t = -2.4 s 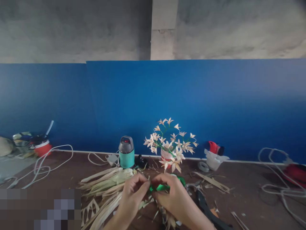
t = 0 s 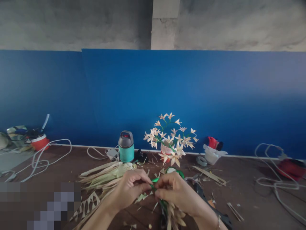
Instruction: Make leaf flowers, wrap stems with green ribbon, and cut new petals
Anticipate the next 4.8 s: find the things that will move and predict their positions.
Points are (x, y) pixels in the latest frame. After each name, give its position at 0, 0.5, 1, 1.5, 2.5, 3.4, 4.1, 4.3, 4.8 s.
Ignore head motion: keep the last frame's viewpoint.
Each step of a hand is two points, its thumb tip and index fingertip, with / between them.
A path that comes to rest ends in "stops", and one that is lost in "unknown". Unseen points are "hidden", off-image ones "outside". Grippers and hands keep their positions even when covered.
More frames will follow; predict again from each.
dried-leaf flower sprig with green stem: (167, 206) (160, 188) (158, 182) (171, 207) (168, 208) (157, 185) (160, 186) (157, 185) (169, 216)
green satin ribbon: (155, 182) (152, 188) (155, 186) (157, 190) (157, 194) (157, 174) (156, 185) (152, 190) (155, 197)
left hand: (152, 185)/(153, 189) (154, 178)/(150, 183) (157, 179)/(151, 181) (159, 193)/(153, 192) (156, 193)/(154, 194) (150, 183)/(153, 184) (153, 182)/(149, 185) (154, 181)/(150, 184) (154, 197)/(153, 198)
right hand: (155, 194)/(154, 194) (159, 188)/(155, 184) (161, 180)/(158, 186) (160, 198)/(159, 197) (159, 194)/(158, 196) (159, 183)/(157, 191) (159, 186)/(155, 184) (158, 183)/(156, 189) (158, 206)/(155, 205)

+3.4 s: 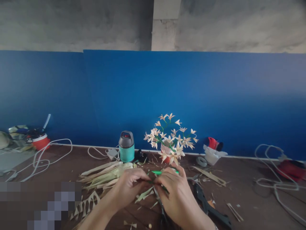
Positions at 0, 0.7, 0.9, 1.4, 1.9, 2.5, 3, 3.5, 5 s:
dried-leaf flower sprig with green stem: (157, 185) (160, 186) (157, 185) (169, 215) (162, 198) (150, 190) (152, 183) (166, 209) (165, 208)
green satin ribbon: (157, 174) (156, 185) (153, 190) (155, 197) (151, 201) (146, 196) (149, 188) (151, 183) (148, 200)
left hand: (150, 183)/(153, 184) (153, 182)/(150, 185) (154, 181)/(151, 184) (154, 197)/(153, 197) (157, 188)/(150, 194) (150, 188)/(142, 191) (150, 181)/(147, 185) (151, 186)/(149, 189) (151, 184)/(148, 191)
right hand: (159, 183)/(157, 190) (159, 186)/(155, 184) (158, 183)/(156, 189) (158, 206)/(155, 205) (159, 197)/(154, 190) (151, 188)/(149, 197) (156, 181)/(153, 191) (152, 190)/(152, 193) (150, 191)/(150, 193)

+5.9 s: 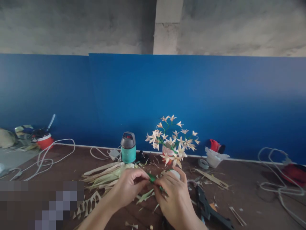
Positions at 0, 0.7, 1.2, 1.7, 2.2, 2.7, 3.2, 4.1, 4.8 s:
dried-leaf flower sprig with green stem: (160, 188) (166, 215) (160, 192) (161, 190) (156, 181) (166, 212) (159, 190) (162, 204) (163, 209)
green satin ribbon: (153, 180) (148, 207) (148, 202) (151, 197) (154, 192) (153, 189) (150, 191) (151, 193) (151, 186)
left hand: (150, 181)/(151, 186) (155, 189)/(148, 191) (152, 180)/(147, 185) (153, 178)/(148, 182) (154, 177)/(152, 184) (152, 187)/(148, 189) (153, 177)/(146, 183) (152, 179)/(149, 181) (152, 184)/(150, 186)
right hand: (158, 183)/(155, 190) (154, 198)/(154, 199) (157, 184)/(154, 190) (159, 179)/(155, 188) (159, 178)/(154, 184) (153, 191)/(154, 196) (156, 185)/(154, 186) (154, 182)/(153, 188) (150, 186)/(152, 194)

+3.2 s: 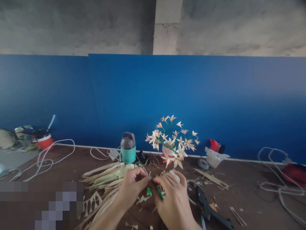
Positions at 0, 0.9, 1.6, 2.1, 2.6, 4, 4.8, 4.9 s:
dried-leaf flower sprig with green stem: (159, 190) (162, 204) (162, 210) (165, 206) (158, 183) (163, 205) (161, 187) (161, 186)
green satin ribbon: (150, 191) (151, 194) (151, 186) (155, 185) (155, 188) (154, 182) (153, 184) (152, 181)
left hand: (153, 177)/(146, 183) (152, 179)/(148, 181) (152, 184)/(149, 187) (154, 179)/(147, 186) (157, 179)/(155, 184) (149, 172)/(144, 179) (153, 176)/(150, 181) (153, 176)/(151, 179)
right hand: (156, 185)/(154, 186) (154, 183)/(153, 188) (150, 187)/(152, 194) (154, 189)/(153, 184) (160, 180)/(158, 188) (156, 178)/(153, 177) (160, 179)/(157, 187) (159, 179)/(157, 187)

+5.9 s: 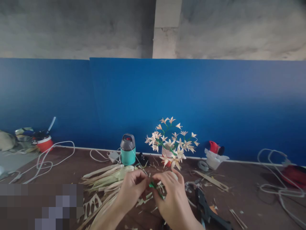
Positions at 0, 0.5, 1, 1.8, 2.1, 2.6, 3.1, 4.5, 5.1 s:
dried-leaf flower sprig with green stem: (160, 192) (159, 187) (158, 189) (156, 185) (156, 185) (155, 186) (154, 185) (157, 187) (167, 185)
green satin ribbon: (152, 186) (151, 195) (151, 203) (154, 209) (154, 201) (154, 197) (153, 199) (150, 204) (150, 198)
left hand: (154, 177)/(148, 186) (154, 180)/(152, 184) (153, 183)/(148, 186) (155, 186)/(147, 187) (155, 183)/(151, 186) (154, 186)/(148, 189) (156, 186)/(148, 189) (155, 197)/(145, 190) (149, 192)/(142, 192)
right hand: (157, 185)/(154, 183) (159, 179)/(155, 187) (159, 180)/(154, 187) (160, 179)/(155, 187) (160, 180)/(157, 189) (159, 181)/(156, 189) (159, 181)/(157, 190) (160, 180)/(158, 190) (168, 174)/(163, 180)

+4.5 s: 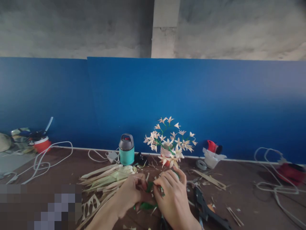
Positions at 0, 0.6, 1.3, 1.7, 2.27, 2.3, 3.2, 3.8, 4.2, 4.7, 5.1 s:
dried-leaf flower sprig with green stem: (155, 187) (165, 185) (189, 169) (189, 176) (159, 190) (159, 190) (163, 206) (162, 224) (164, 211) (165, 214) (164, 217)
green satin ribbon: (148, 203) (148, 198) (153, 168) (179, 203) (155, 216) (154, 214) (149, 205) (155, 211) (149, 201) (151, 202) (152, 209)
left hand: (153, 196)/(143, 190) (147, 191)/(140, 192) (132, 177)/(136, 164) (148, 191)/(150, 178) (153, 183)/(156, 189) (151, 184)/(156, 189) (153, 185)/(152, 190) (154, 200)/(148, 203) (153, 184)/(148, 188) (153, 184)/(149, 187) (152, 186)/(147, 191)
right hand: (158, 179)/(156, 190) (166, 174)/(161, 180) (188, 163)/(185, 169) (184, 168)/(181, 172) (160, 181)/(156, 188) (160, 182)/(156, 188) (158, 188)/(158, 193) (154, 211)/(152, 209) (156, 189)/(155, 192) (153, 188)/(155, 192) (149, 192)/(152, 199)

